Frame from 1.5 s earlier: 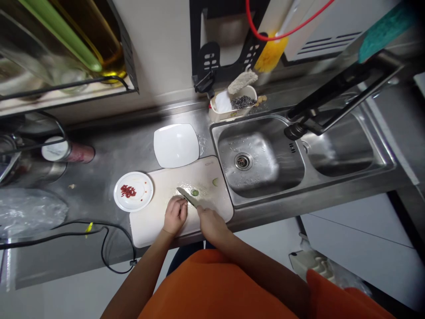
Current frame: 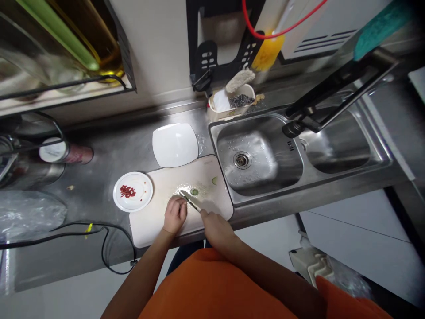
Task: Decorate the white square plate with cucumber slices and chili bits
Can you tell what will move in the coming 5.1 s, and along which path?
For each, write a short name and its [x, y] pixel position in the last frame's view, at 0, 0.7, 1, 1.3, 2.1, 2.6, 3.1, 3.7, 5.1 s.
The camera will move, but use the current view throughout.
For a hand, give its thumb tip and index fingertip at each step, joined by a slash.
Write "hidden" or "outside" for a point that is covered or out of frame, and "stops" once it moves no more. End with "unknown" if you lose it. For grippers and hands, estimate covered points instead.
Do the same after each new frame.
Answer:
kitchen knife: [193, 203] [194, 198] [196, 206] [196, 207] [191, 199] [189, 197] [197, 201] [202, 199] [215, 209]
dark green cucumber end piece: [183, 198] [184, 198] [184, 199] [184, 199] [183, 199] [183, 198] [159, 207] [141, 216] [141, 217]
left hand: [184, 203]/[187, 202] [185, 203]/[187, 200] [184, 204]/[186, 202] [184, 204]/[186, 203] [184, 203]/[186, 202] [185, 204]/[186, 201] [158, 213]/[158, 209] [145, 217]/[139, 214] [193, 189]/[194, 187]
right hand: [210, 219]/[203, 217] [211, 215]/[204, 213] [213, 221]/[205, 218] [214, 222]/[206, 219] [206, 214]/[200, 214] [205, 212]/[198, 210] [215, 211]/[209, 207] [217, 205]/[209, 197] [233, 218]/[221, 208]

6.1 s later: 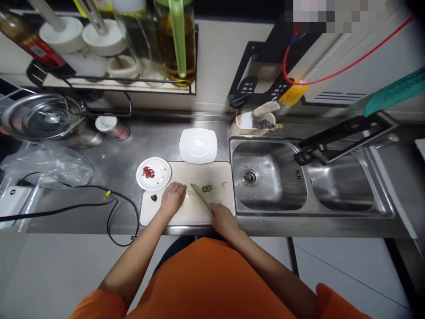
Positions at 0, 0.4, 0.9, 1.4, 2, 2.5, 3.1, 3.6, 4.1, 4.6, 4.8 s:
kitchen knife: [203, 198] [200, 198] [195, 200] [195, 200] [197, 203] [206, 205] [217, 207] [217, 206] [208, 202] [202, 201] [202, 201]
cucumber slice: [189, 189] [184, 189] [184, 189] [185, 188] [184, 189] [179, 185] stops
cucumber slice: hidden hidden hidden hidden hidden hidden [204, 188] [203, 189] [191, 190] stops
left hand: [184, 190]/[188, 189] [183, 192]/[183, 187] [183, 191]/[184, 187] [183, 191]/[184, 187] [183, 191]/[184, 186] [179, 188]/[181, 184] [203, 190]/[206, 185] [199, 189]/[202, 190] [188, 192]/[190, 188] stops
right hand: [214, 210]/[210, 210] [212, 213]/[208, 207] [208, 215]/[202, 207] [207, 215]/[201, 209] [210, 220]/[204, 215] [222, 223]/[214, 218] [234, 227]/[226, 222] [233, 226]/[225, 221] [223, 220]/[216, 215] [215, 218]/[209, 213] [216, 218]/[209, 213]

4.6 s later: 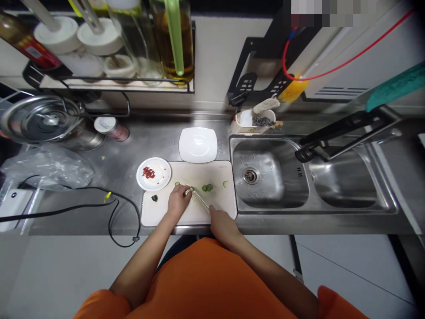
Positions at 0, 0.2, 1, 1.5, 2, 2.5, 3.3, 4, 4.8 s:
kitchen knife: [203, 200] [203, 200] [203, 203] [207, 205] [209, 207] [211, 207] [208, 204] [203, 199] [206, 202]
cucumber slice: [191, 189] [192, 189] [191, 189] [177, 184] stops
cucumber slice: hidden hidden hidden hidden [205, 189] [207, 187] [191, 189] stops
left hand: [189, 191]/[191, 188] [189, 191]/[191, 188] [189, 191]/[191, 190] [176, 184]/[175, 185] [200, 187]/[203, 184] [207, 189]/[208, 190] [190, 190]/[191, 187] stops
right hand: [217, 217]/[210, 212] [217, 218]/[210, 213] [217, 222]/[211, 216] [223, 224]/[215, 218] [225, 225]/[218, 220] [227, 225]/[219, 221] [224, 223]/[217, 217] [217, 215]/[211, 210] [221, 218]/[215, 215]

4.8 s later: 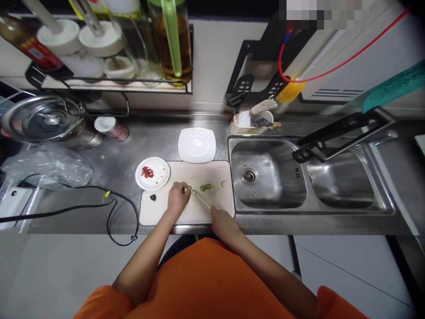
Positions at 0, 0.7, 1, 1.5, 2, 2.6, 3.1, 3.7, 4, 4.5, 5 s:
cucumber slice: [189, 188] [177, 184] [176, 184] [176, 184] [176, 184] [176, 184] [176, 184] hidden hidden hidden hidden
cucumber slice: hidden hidden [202, 188] [203, 188] [190, 190] [190, 189] [190, 189] [186, 188] [177, 184] stops
left hand: [188, 189]/[188, 188] [175, 186]/[177, 184] [199, 188]/[201, 185] [199, 189]/[201, 190] [188, 191]/[189, 188] [188, 192]/[190, 189] [188, 192]/[189, 189] [184, 188]/[184, 187] [174, 186]/[175, 185] [205, 187]/[207, 183] [206, 187]/[209, 188]

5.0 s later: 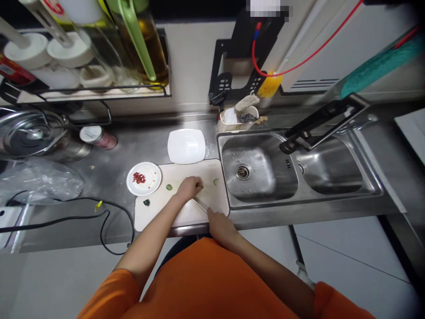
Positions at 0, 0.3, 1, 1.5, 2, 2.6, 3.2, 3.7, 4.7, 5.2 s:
cucumber slice: [201, 186] [188, 188] [184, 192] [184, 191] [184, 192] [175, 189] [173, 185] [169, 187] stops
cucumber slice: hidden hidden hidden hidden hidden hidden [196, 188] [199, 187] [183, 192] [183, 191]
left hand: [199, 187]/[202, 187] [188, 187]/[187, 188] [182, 194]/[183, 191] [181, 194]/[183, 191] [182, 194]/[183, 192] [176, 192]/[176, 192] [173, 185]/[173, 182] [198, 186]/[199, 186] [180, 193]/[182, 191] [181, 195]/[182, 192]

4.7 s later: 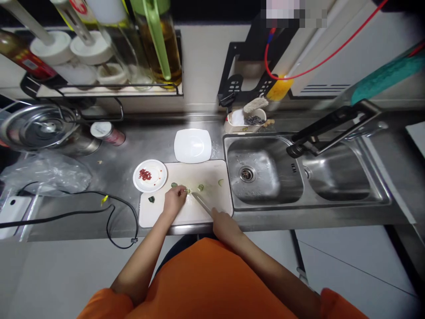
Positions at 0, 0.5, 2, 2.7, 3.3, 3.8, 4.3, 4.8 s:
kitchen knife: [204, 203] [199, 201] [203, 204] [203, 204] [205, 205] [205, 205] [212, 200] [211, 200]
cucumber slice: [187, 191] [188, 190] [181, 188] [177, 186] [173, 186] stops
cucumber slice: [201, 187] [201, 187] [201, 187] [201, 187] [203, 187] [201, 186] [201, 183] [191, 189]
left hand: [185, 191]/[187, 190] [185, 193]/[187, 191] [180, 190]/[181, 190] [185, 185]/[186, 181] [201, 188]/[202, 188] [200, 185]/[203, 183] [201, 183]/[201, 179] [192, 188]/[190, 185]

